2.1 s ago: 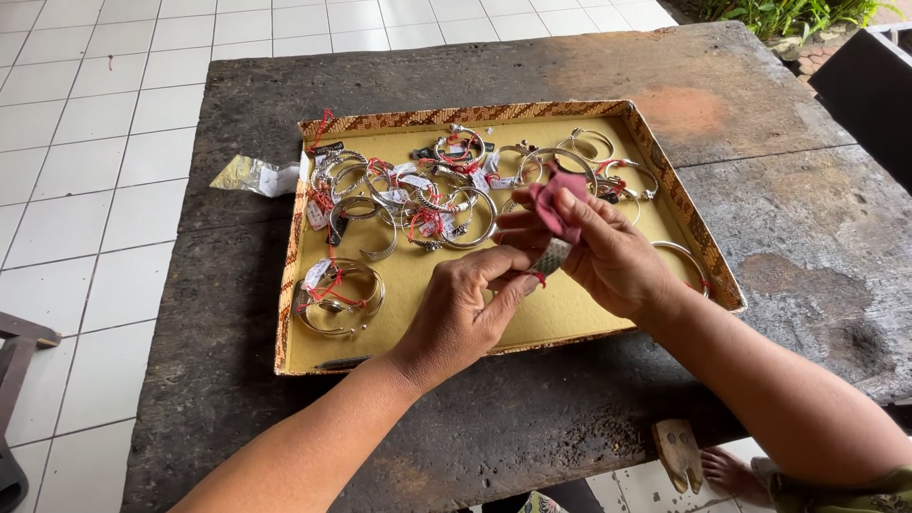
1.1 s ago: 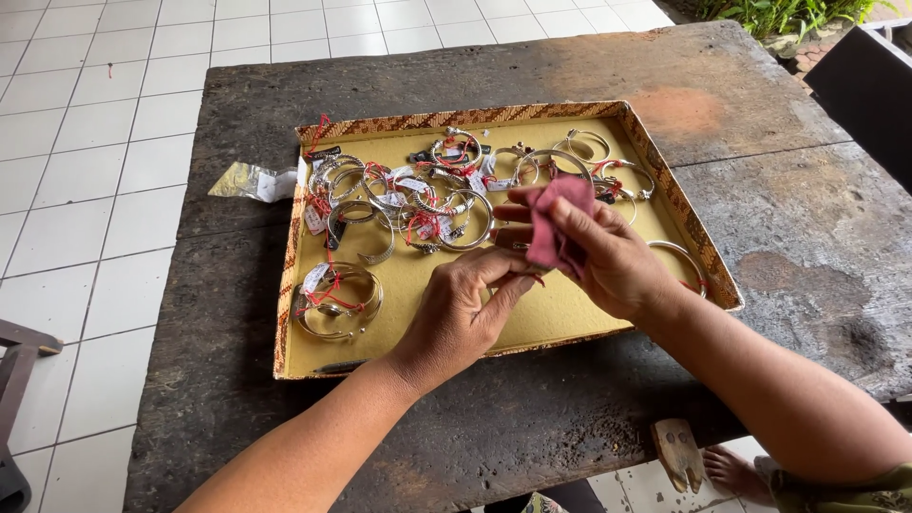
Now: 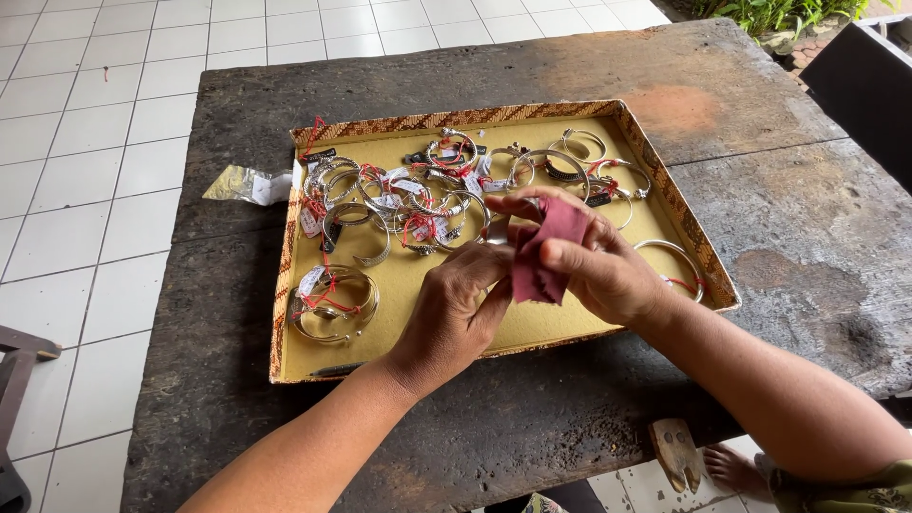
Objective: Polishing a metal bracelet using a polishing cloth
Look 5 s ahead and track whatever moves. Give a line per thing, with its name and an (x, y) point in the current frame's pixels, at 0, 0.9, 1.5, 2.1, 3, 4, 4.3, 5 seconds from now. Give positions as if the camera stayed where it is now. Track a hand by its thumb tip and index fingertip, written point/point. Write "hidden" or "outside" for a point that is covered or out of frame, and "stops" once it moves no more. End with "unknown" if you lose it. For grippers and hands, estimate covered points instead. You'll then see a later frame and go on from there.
maroon polishing cloth: (546, 248) (545, 264) (543, 250) (563, 237) (560, 219) (565, 256) (546, 271) (542, 272)
wide textured silver cuff bracelet: (513, 238) (535, 232) (526, 224) (521, 223) (516, 223) (536, 272) (517, 264) (509, 277)
left hand: (524, 270)/(530, 278) (529, 277)/(529, 285) (524, 263)/(532, 263) (528, 261)/(534, 257) (508, 248)/(514, 253) (527, 278)/(535, 280) (520, 276)/(529, 281) (516, 282)/(522, 286)
right hand: (545, 256)/(516, 203) (516, 288)/(514, 188) (528, 261)/(513, 195) (562, 219)/(520, 184) (540, 206)/(531, 213) (548, 260)/(541, 258) (534, 277)/(528, 264) (536, 284)/(539, 268)

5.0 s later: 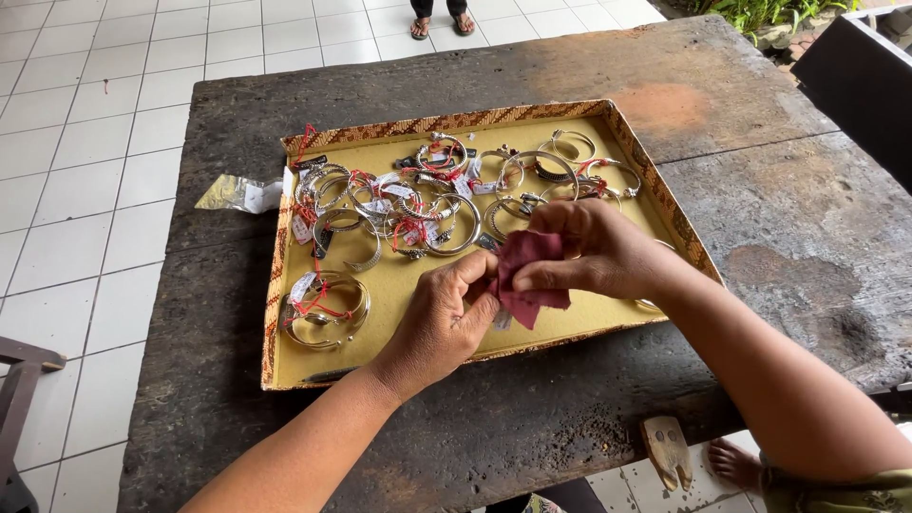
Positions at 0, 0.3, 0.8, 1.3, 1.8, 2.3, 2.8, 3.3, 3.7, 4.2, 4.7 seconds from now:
maroon polishing cloth: (530, 274) (561, 250) (535, 269) (519, 255) (498, 259) (533, 236) (501, 258) (500, 272) (501, 274) (499, 277) (499, 291)
wide textured silver cuff bracelet: (497, 279) (532, 271) (501, 281) (483, 248) (453, 231) (463, 237) (479, 280) (471, 280) (471, 281) (471, 277) (467, 260)
left hand: (504, 284)/(511, 288) (504, 270)/(524, 277) (503, 272)/(514, 283) (488, 260)/(478, 216) (472, 236)/(459, 190) (509, 263)/(465, 200) (534, 299)/(502, 239) (516, 297)/(487, 231) (521, 295)/(492, 230) (520, 289)/(486, 228) (509, 286)/(476, 228)
right hand: (524, 286)/(528, 269) (557, 258)/(550, 266) (529, 269)/(535, 267) (511, 260)/(504, 260) (486, 264)/(479, 260) (523, 223)/(524, 223) (479, 258)/(497, 239) (476, 254)/(485, 272) (483, 249)/(485, 278) (478, 250)/(482, 284) (475, 275)/(474, 290)

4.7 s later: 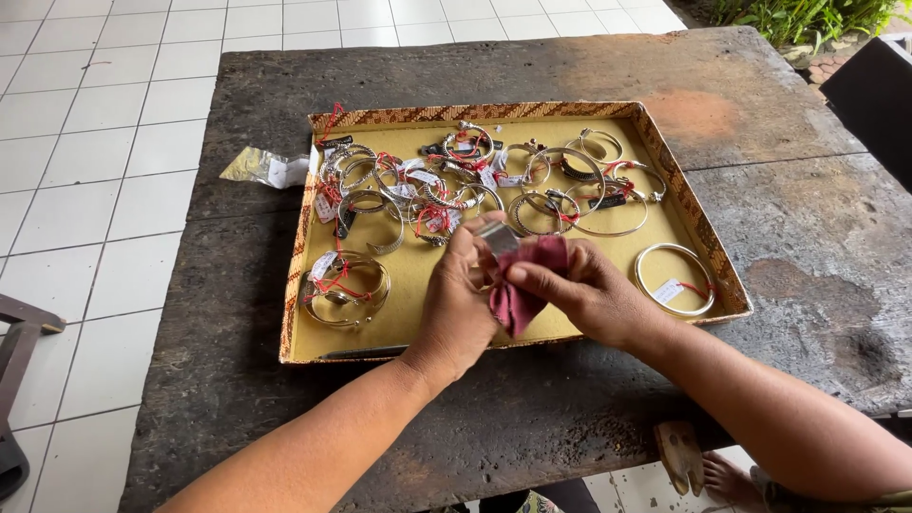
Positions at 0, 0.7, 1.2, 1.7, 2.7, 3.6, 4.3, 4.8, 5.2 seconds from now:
maroon polishing cloth: (526, 284) (525, 265) (526, 264) (523, 280) (512, 276) (509, 274) (514, 270) (523, 253) (523, 272)
wide textured silver cuff bracelet: (493, 251) (498, 249) (502, 240) (501, 247) (495, 242) (495, 274) (497, 282) (498, 287) (498, 264)
left hand: (534, 280)/(504, 219) (549, 301)/(514, 224) (550, 296)/(513, 217) (549, 290)/(503, 208) (553, 291)/(509, 217) (543, 288)/(503, 205) (554, 292)/(529, 220) (543, 291)/(510, 233) (549, 289)/(497, 206)
right hand: (504, 266)/(500, 281) (520, 252)/(509, 265) (516, 251)/(511, 271) (511, 271)/(517, 277) (521, 268)/(520, 281) (516, 268)/(520, 284) (518, 279)/(532, 295) (519, 262)/(526, 293) (511, 269)/(518, 288)

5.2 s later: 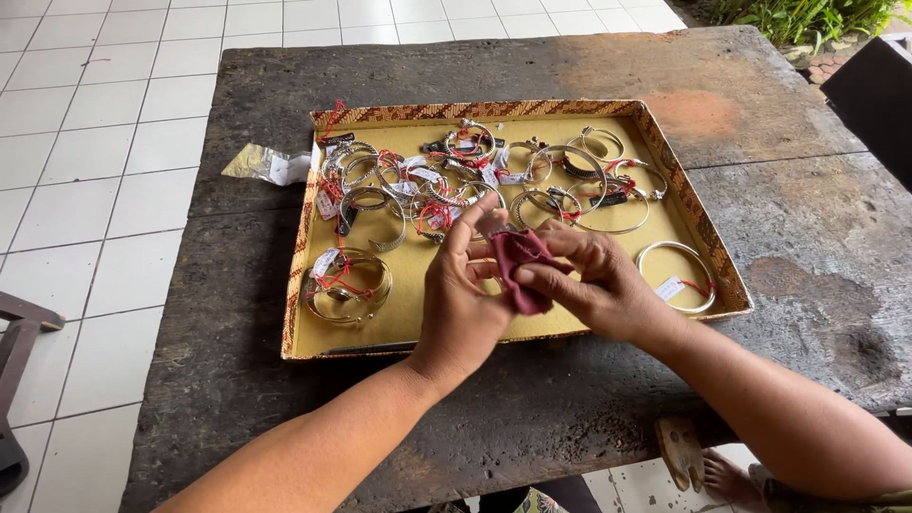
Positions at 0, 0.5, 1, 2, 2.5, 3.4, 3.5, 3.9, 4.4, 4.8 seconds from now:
maroon polishing cloth: (524, 268) (528, 260) (530, 263) (549, 254) (548, 261) (529, 282) (528, 284) (533, 279) (534, 260) (555, 265)
wide textured silver cuff bracelet: (499, 259) (499, 245) (502, 259) (513, 256) (506, 251) (542, 269) (544, 272) (553, 285) (552, 282) (555, 292)
left hand: (550, 284)/(498, 201) (545, 291)/(499, 201) (546, 282)/(511, 195) (554, 289)/(523, 221) (547, 283)/(511, 210) (559, 301)/(541, 210) (557, 311)/(540, 219) (560, 323)/(547, 229) (569, 326)/(547, 238) (557, 325)/(561, 240)
right hand: (512, 264)/(519, 283) (512, 260)/(512, 284) (517, 274)/(519, 271) (538, 262)/(544, 288) (544, 275)/(548, 293) (506, 270)/(511, 259) (511, 267)/(524, 253) (532, 273)/(553, 260) (532, 239)/(546, 230) (543, 245)/(563, 240)

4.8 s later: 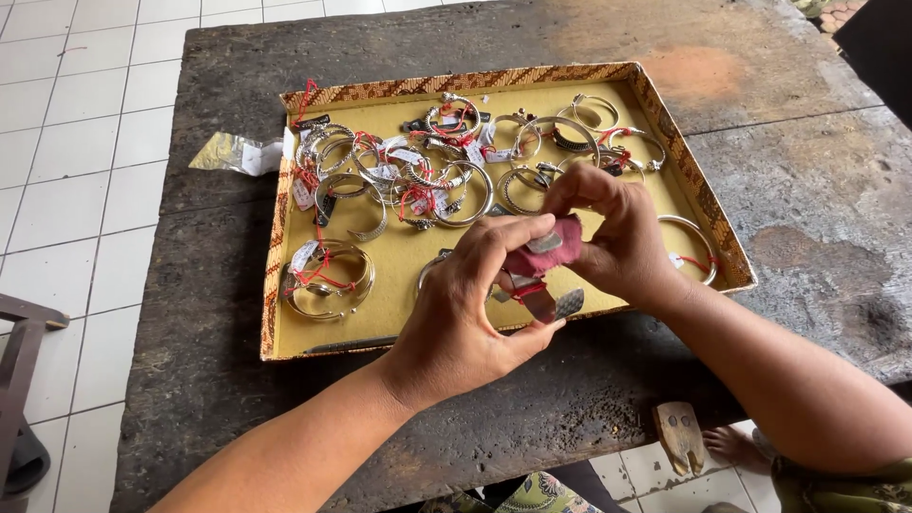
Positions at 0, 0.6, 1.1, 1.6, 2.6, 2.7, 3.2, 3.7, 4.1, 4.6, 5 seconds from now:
maroon polishing cloth: (546, 251) (526, 288) (522, 247) (516, 255) (509, 252) (510, 264) (512, 276) (539, 245) (501, 251) (508, 284) (543, 230)
wide textured silver cuff bracelet: (544, 282) (547, 283) (537, 277) (538, 269) (532, 264) (531, 264) (533, 264) (514, 256) (530, 266) (533, 284) (535, 264)
left hand: (548, 316)/(548, 227) (544, 295)/(561, 239) (549, 326)/(539, 222) (546, 313)/(533, 213) (544, 306)/(525, 200) (538, 298)/(539, 211) (540, 301)/(535, 206) (529, 272)/(535, 243) (546, 312)/(527, 211) (538, 318)/(543, 231) (559, 311)/(546, 244)
right hand: (532, 231)/(554, 224) (511, 260)/(519, 239) (534, 232)/(566, 240) (509, 242)/(503, 204) (500, 245)/(510, 231) (492, 266)/(502, 249) (504, 261)/(504, 257) (517, 228)/(532, 229) (499, 245)/(510, 224) (505, 258)/(530, 246) (525, 213)/(536, 211)

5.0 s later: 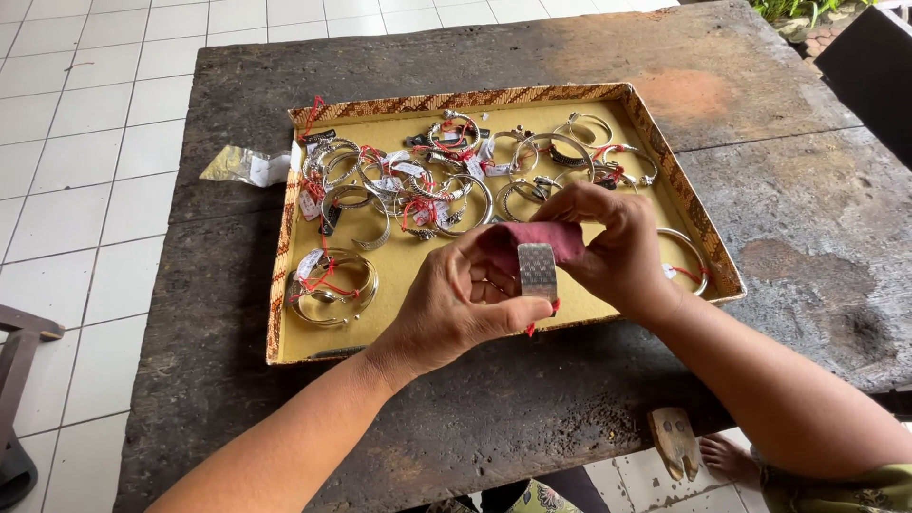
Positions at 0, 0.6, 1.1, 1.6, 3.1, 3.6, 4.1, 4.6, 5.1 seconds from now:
maroon polishing cloth: (542, 241) (511, 257) (509, 279) (550, 225) (565, 260) (565, 251) (553, 212) (521, 247) (504, 259)
wide textured silver cuff bracelet: (534, 272) (534, 269) (540, 283) (479, 245) (514, 273) (513, 262) (495, 229) (506, 245) (518, 254)
left hand: (558, 317)/(545, 253) (555, 315)/(531, 218) (547, 325)/(538, 230) (502, 245)/(488, 172) (536, 312)/(547, 252) (534, 309)/(537, 230) (523, 286)/(501, 189) (550, 300)/(514, 203) (561, 301)/(519, 222)
right hand: (524, 224)/(535, 223) (503, 252)/(519, 202) (505, 267)/(520, 234) (522, 254)/(505, 225) (525, 255)/(557, 246) (531, 237)/(556, 238) (546, 216)/(544, 208) (522, 246)/(531, 234) (500, 244)/(510, 192)

